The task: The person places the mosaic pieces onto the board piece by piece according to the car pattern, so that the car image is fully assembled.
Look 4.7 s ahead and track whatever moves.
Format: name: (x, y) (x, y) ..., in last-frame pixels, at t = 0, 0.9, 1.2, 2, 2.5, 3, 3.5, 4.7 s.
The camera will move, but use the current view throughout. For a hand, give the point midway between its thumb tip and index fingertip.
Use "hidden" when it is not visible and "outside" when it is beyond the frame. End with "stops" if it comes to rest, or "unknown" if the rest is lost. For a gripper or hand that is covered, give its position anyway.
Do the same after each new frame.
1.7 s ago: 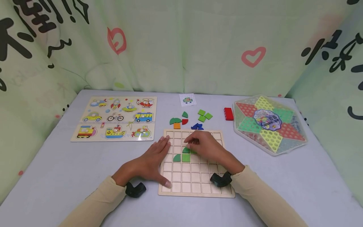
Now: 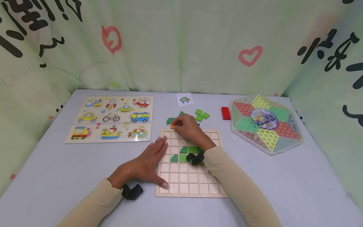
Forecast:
orange square tile: (173, 126) (174, 124) (177, 120) (179, 128) (184, 140) (188, 151) (192, 158) (192, 159)
right hand: (178, 125) (180, 124) (182, 121) (184, 125) (187, 137) (192, 149) (196, 154) (194, 149)

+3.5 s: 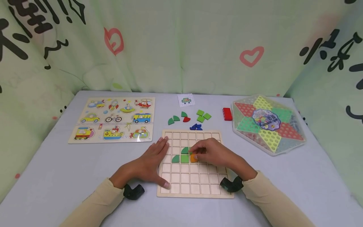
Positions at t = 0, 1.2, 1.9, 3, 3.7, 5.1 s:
red quarter-circle tile: (187, 120) (187, 120) (187, 120) (186, 119) (185, 120) (198, 115)
right hand: (197, 154) (196, 149) (194, 130) (191, 118) (189, 119) (199, 116)

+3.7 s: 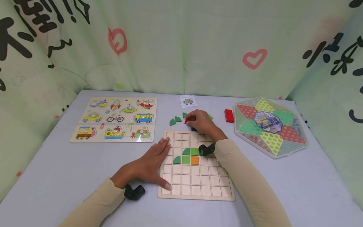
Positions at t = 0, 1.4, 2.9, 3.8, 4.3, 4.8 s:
red quarter-circle tile: (187, 120) (200, 117) (202, 149) (204, 162) stops
right hand: (191, 120) (201, 117) (205, 147) (207, 158) (206, 157) (206, 154)

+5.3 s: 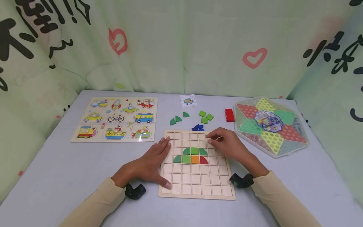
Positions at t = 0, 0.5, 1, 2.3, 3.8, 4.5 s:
dark green quarter-circle tile: (186, 115) (186, 115) (186, 115) (185, 114) (187, 114) (191, 129)
right hand: (212, 139) (205, 130) (197, 118) (189, 112) (191, 113) (195, 127)

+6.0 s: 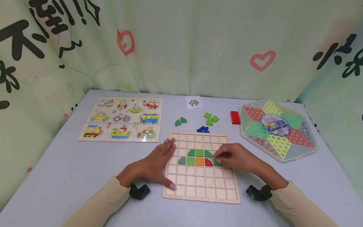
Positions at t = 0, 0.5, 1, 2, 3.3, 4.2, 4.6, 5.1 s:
dark green quarter-circle tile: (183, 120) (183, 120) (183, 120) (183, 120) (183, 120) (182, 119) (184, 119) (191, 115)
right hand: (219, 159) (219, 160) (220, 160) (206, 141) (190, 117) (187, 119) (188, 119) (194, 115)

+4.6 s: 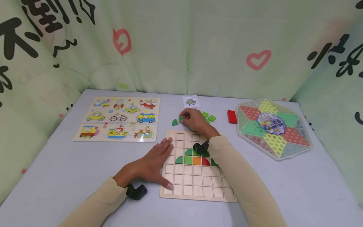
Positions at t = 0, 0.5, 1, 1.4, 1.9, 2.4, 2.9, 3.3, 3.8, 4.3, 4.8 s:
dark green quarter-circle tile: (181, 119) (188, 115) (194, 114) (194, 118) (194, 123) (191, 132) (186, 145) (179, 153) (177, 156) (178, 161) (179, 167)
right hand: (186, 119) (191, 114) (194, 116) (195, 118) (196, 122) (194, 132) (189, 143) (183, 150) (180, 153) (180, 159) (183, 165)

